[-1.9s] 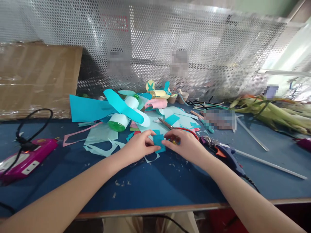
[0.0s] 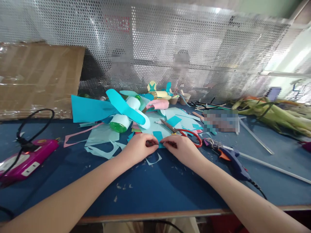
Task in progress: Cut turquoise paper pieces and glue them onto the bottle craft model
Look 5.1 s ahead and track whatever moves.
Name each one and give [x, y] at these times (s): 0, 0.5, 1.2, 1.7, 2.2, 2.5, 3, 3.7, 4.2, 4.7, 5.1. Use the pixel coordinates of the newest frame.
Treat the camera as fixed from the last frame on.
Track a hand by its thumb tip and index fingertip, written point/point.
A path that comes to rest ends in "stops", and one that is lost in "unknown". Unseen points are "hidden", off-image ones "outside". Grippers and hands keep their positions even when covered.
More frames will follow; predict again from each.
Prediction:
red and yellow scissors: [180, 132] [180, 132] [180, 132] [180, 132] [180, 132] [180, 132] [176, 133] [177, 146] [176, 147] stops
turquoise paper piece: [160, 142] [159, 143] [159, 145] [161, 144] [160, 142] [159, 139] [147, 137] [138, 128] [136, 126] [137, 128] [138, 128]
left hand: [158, 146]/[159, 147] [157, 145]/[159, 147] [156, 147]/[158, 149] [157, 147]/[158, 149] [158, 143]/[158, 147] [159, 139]/[158, 139] [153, 125]/[150, 127] [143, 118]/[143, 126] [139, 116]/[139, 123] [142, 119]/[140, 126] [143, 118]/[140, 129]
right hand: [166, 144]/[159, 144] [165, 143]/[159, 143] [161, 145]/[159, 144] [169, 146]/[161, 140] [166, 147]/[162, 146] [164, 140]/[162, 142] [178, 140]/[183, 134] [193, 129]/[172, 164] [191, 128]/[175, 167] [188, 128]/[174, 167] [192, 128]/[173, 170]

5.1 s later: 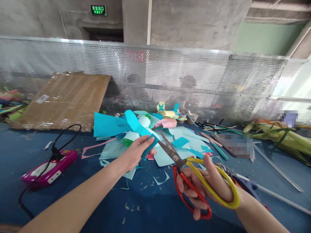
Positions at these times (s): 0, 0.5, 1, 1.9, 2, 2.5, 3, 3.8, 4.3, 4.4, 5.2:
red and yellow scissors: [188, 170] [187, 170] [186, 171] [187, 173] [187, 173] [186, 173] [185, 173] [186, 173] [184, 172] [185, 170] [190, 149]
turquoise paper piece: [151, 146] [150, 144] [149, 144] [149, 147] [149, 147] [149, 148] [150, 148] [150, 150] [150, 150] [153, 160] [160, 158]
left hand: [156, 137]/[153, 146] [157, 140]/[149, 149] [156, 139]/[148, 148] [157, 143]/[152, 150] [157, 143]/[150, 150] [158, 145]/[149, 153] [158, 145]/[151, 154] [159, 147]/[153, 156] [160, 147]/[153, 156] [165, 159]/[147, 163] [167, 155]/[164, 147]
right hand: [202, 151]/[185, 193] [203, 152]/[186, 190] [204, 155]/[187, 190] [208, 158]/[191, 197] [206, 159]/[187, 194] [205, 159]/[187, 195] [199, 158]/[186, 192] [199, 155]/[186, 191] [196, 156]/[185, 189] [199, 153]/[186, 188] [194, 154]/[194, 151]

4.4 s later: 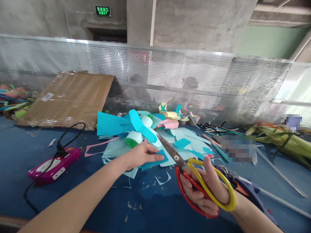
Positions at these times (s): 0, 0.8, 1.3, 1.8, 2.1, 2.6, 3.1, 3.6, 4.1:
red and yellow scissors: [187, 170] [192, 150] [192, 151] [197, 153] stops
turquoise paper piece: [155, 160] [162, 158] [168, 159] [176, 157] [177, 161] [178, 162] [178, 162] [184, 150] [177, 148]
turquoise paper strip: hidden [153, 166] [164, 170] [160, 167] [152, 162] [123, 144] hidden hidden hidden
bottle airplane model with blue paper wings: [140, 129] [140, 129] [140, 129] [140, 129] [140, 129] [140, 129] [141, 130] [157, 142] [154, 145]
left hand: [167, 159]/[150, 163] [169, 155]/[166, 148] [164, 151]/[165, 149] [167, 156]/[165, 155] [159, 158]/[160, 155] [131, 136]/[130, 136] [130, 130]/[127, 137] [148, 131]/[145, 141] [143, 141]/[147, 131]
right hand: [201, 154]/[188, 188] [195, 155]/[196, 152] [190, 154]/[191, 154] [178, 157]/[181, 158] [181, 157]/[179, 158] [182, 158]/[179, 158] [184, 158]/[179, 157] [180, 156]/[180, 150] [169, 164]/[174, 148]

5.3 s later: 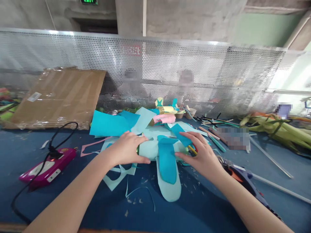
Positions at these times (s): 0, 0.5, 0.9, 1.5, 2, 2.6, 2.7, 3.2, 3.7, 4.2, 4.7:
red and yellow scissors: [192, 149] [192, 149] [192, 149] [192, 149] [192, 149] [192, 149] [192, 149] [192, 149] [192, 149] [194, 145] [198, 138]
turquoise paper piece: [181, 135] [186, 148] [173, 141] [154, 144] [154, 145] [153, 148] [154, 148] [159, 137] [155, 136] [153, 137] [152, 137]
bottle airplane model with blue paper wings: [162, 150] [165, 156] [165, 153] [164, 154] [165, 156] [164, 157] [164, 157] [164, 155] stops
left hand: [151, 163]/[149, 140] [154, 166]/[152, 147] [154, 156]/[151, 144] [152, 164]/[151, 142] [152, 167]/[151, 140] [153, 158]/[152, 143] [152, 158]/[152, 143] [153, 157]/[150, 144] [154, 137]/[152, 137] stops
right hand: [176, 150]/[179, 134] [178, 147]/[179, 148] [191, 136]/[189, 136] [157, 137]/[157, 138] [157, 141]/[157, 143] [156, 144]/[157, 145] [156, 144]/[157, 145] [161, 132]/[163, 130] [170, 124]/[171, 129] [195, 155]/[198, 154] [192, 140]/[198, 145]

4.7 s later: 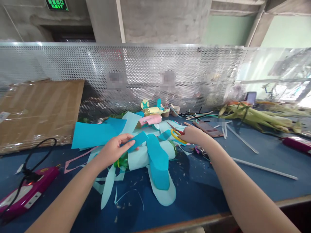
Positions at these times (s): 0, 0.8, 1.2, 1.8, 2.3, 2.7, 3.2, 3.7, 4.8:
red and yellow scissors: [179, 135] [159, 139] [159, 140] [160, 141] [161, 142] [170, 130] [167, 135] [161, 144] [159, 149]
turquoise paper piece: [138, 141] [128, 131] [130, 132] [130, 135] [132, 137] [134, 137] [132, 136] [133, 139] [135, 141]
left hand: [137, 142]/[137, 142] [127, 131]/[128, 130] [129, 133]/[129, 131] [129, 132]/[131, 134] [132, 133]/[134, 136] [134, 134]/[134, 140] [131, 133]/[134, 135] [134, 135]/[137, 136] [135, 136]/[139, 140]
right hand: [177, 137]/[183, 141] [152, 148]/[161, 137] [152, 152]/[162, 141] [151, 152]/[160, 141] [154, 151]/[164, 144] [163, 136]/[170, 136] [159, 142]/[168, 143] [152, 156]/[162, 145] [149, 162]/[163, 152]

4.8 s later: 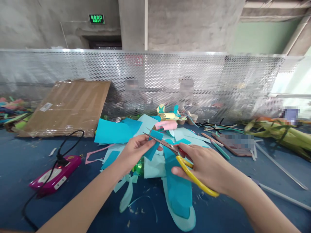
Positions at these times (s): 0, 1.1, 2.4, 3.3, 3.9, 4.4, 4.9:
red and yellow scissors: [181, 157] hidden [192, 147] stops
turquoise paper piece: [154, 144] [151, 145] [156, 157] [156, 161] [155, 165] stops
bottle airplane model with blue paper wings: [166, 166] [166, 166] [166, 166] [166, 170] [163, 172] [167, 170] [166, 170]
left hand: [157, 139]/[159, 143] [155, 140]/[156, 145] [154, 154]/[154, 152] [154, 166]/[156, 153] [156, 176]/[158, 159] [154, 172]/[158, 160] [154, 170]/[158, 159]

